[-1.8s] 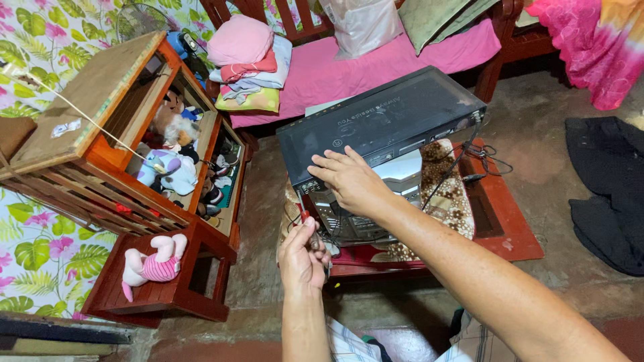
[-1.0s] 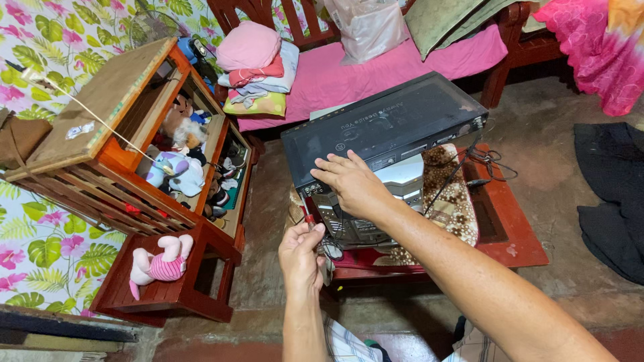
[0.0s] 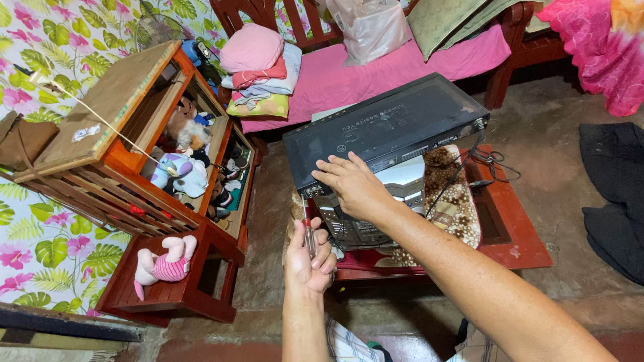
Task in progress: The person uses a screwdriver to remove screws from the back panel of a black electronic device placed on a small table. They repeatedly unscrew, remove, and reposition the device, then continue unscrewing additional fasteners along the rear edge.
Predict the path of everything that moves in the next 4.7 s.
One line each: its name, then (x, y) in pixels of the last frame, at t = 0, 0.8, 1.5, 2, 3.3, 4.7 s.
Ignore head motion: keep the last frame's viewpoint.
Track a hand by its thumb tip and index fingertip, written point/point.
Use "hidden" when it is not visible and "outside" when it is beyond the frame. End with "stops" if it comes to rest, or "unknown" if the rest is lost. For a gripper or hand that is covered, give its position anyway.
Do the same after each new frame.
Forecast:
screwdriver with red and clear handle: (308, 225) (307, 222) (312, 222) (305, 223) (305, 222) (300, 209)
left hand: (296, 222)/(316, 223) (299, 218)/(311, 216) (304, 218)/(311, 212) (295, 215)/(305, 204) stops

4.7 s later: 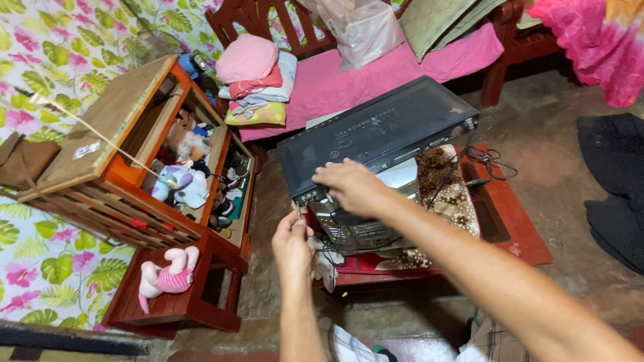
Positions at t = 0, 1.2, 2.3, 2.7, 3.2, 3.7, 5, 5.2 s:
black DVD player: (376, 133) (366, 147) stops
screwdriver with red and clear handle: (299, 215) (327, 217) (318, 199) (316, 198) (315, 200) (312, 199) stops
left hand: (300, 221)/(303, 211) (325, 227)/(334, 227) (316, 207)/(325, 212) (315, 206)/(325, 212) (318, 205)/(317, 205) (313, 201)/(313, 200) (311, 203)/(305, 198) (312, 205)/(318, 198)
right hand: (335, 191)/(317, 175) (430, 182)/(407, 144) (363, 181)/(327, 161) (362, 180)/(327, 162) (360, 180)/(325, 161) (357, 182)/(325, 162) stops

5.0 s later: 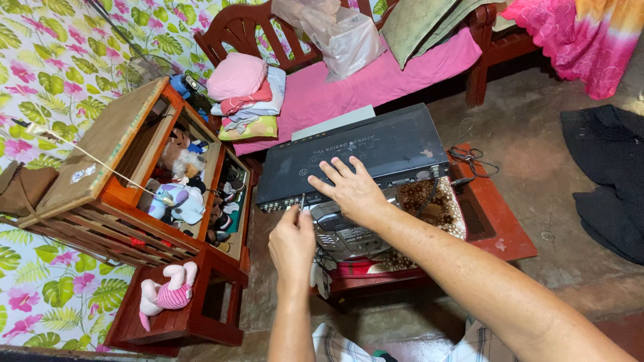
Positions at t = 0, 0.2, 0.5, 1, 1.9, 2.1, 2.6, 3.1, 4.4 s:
screwdriver with red and clear handle: (302, 205) (302, 205) (303, 202) (302, 200) (304, 200) (336, 202) (424, 208) (444, 197) (445, 209)
left hand: (301, 214)/(295, 209) (303, 216)/(309, 209) (303, 219)/(299, 204) (302, 212)/(295, 202) (306, 216)/(302, 204) (301, 218)/(298, 206) (422, 220)/(429, 217) (442, 205)/(452, 208) (438, 200)/(456, 199)
right hand: (343, 195)/(311, 176) (343, 195)/(311, 176) (342, 196)/(311, 176) (343, 196)/(310, 176) (342, 198)/(311, 176) (337, 199)/(321, 169) (437, 151)/(434, 159) stops

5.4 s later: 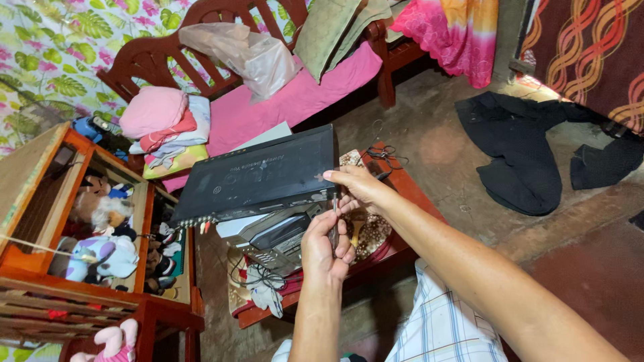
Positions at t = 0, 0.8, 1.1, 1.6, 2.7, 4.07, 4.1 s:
screwdriver with red and clear handle: (335, 218) (335, 208) (335, 205) stops

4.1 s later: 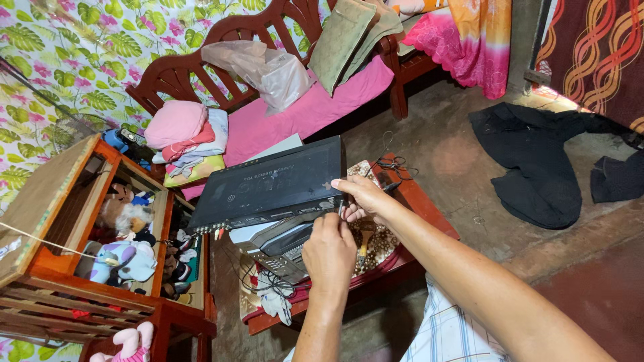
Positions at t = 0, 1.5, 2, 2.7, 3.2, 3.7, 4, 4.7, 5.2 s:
left hand: (343, 222)/(337, 223) (343, 220)/(345, 216) stops

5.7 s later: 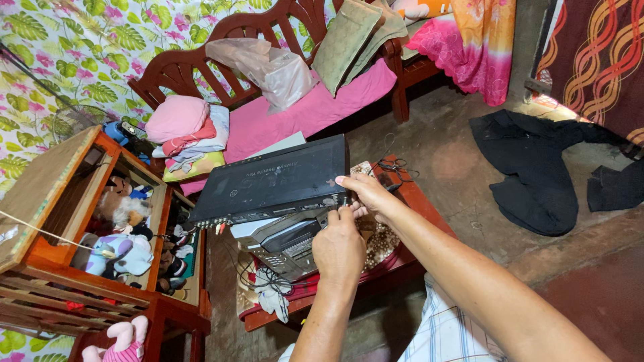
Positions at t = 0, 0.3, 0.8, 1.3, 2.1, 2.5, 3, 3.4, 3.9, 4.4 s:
screwdriver with red and clear handle: (345, 203) (342, 219) (345, 202) (346, 202) (348, 195) (351, 193) (307, 231) (289, 235) (278, 212) (263, 226)
left hand: (350, 226)/(345, 217) (338, 217)/(343, 210) (348, 218)/(346, 211) (352, 224)/(348, 216) (356, 213)/(353, 204) (360, 211)/(355, 206) (324, 229)/(323, 239) (302, 223)/(311, 229) (279, 195)/(290, 204) (278, 205)/(278, 208)
right hand: (339, 179)/(337, 186) (339, 178)/(340, 187) (339, 178)/(339, 187) (338, 178)/(337, 187) (344, 172)/(340, 179) (344, 168)/(342, 175) (347, 168)/(344, 177) (339, 157)/(336, 163) (333, 151)/(333, 156) (331, 203)/(330, 189)

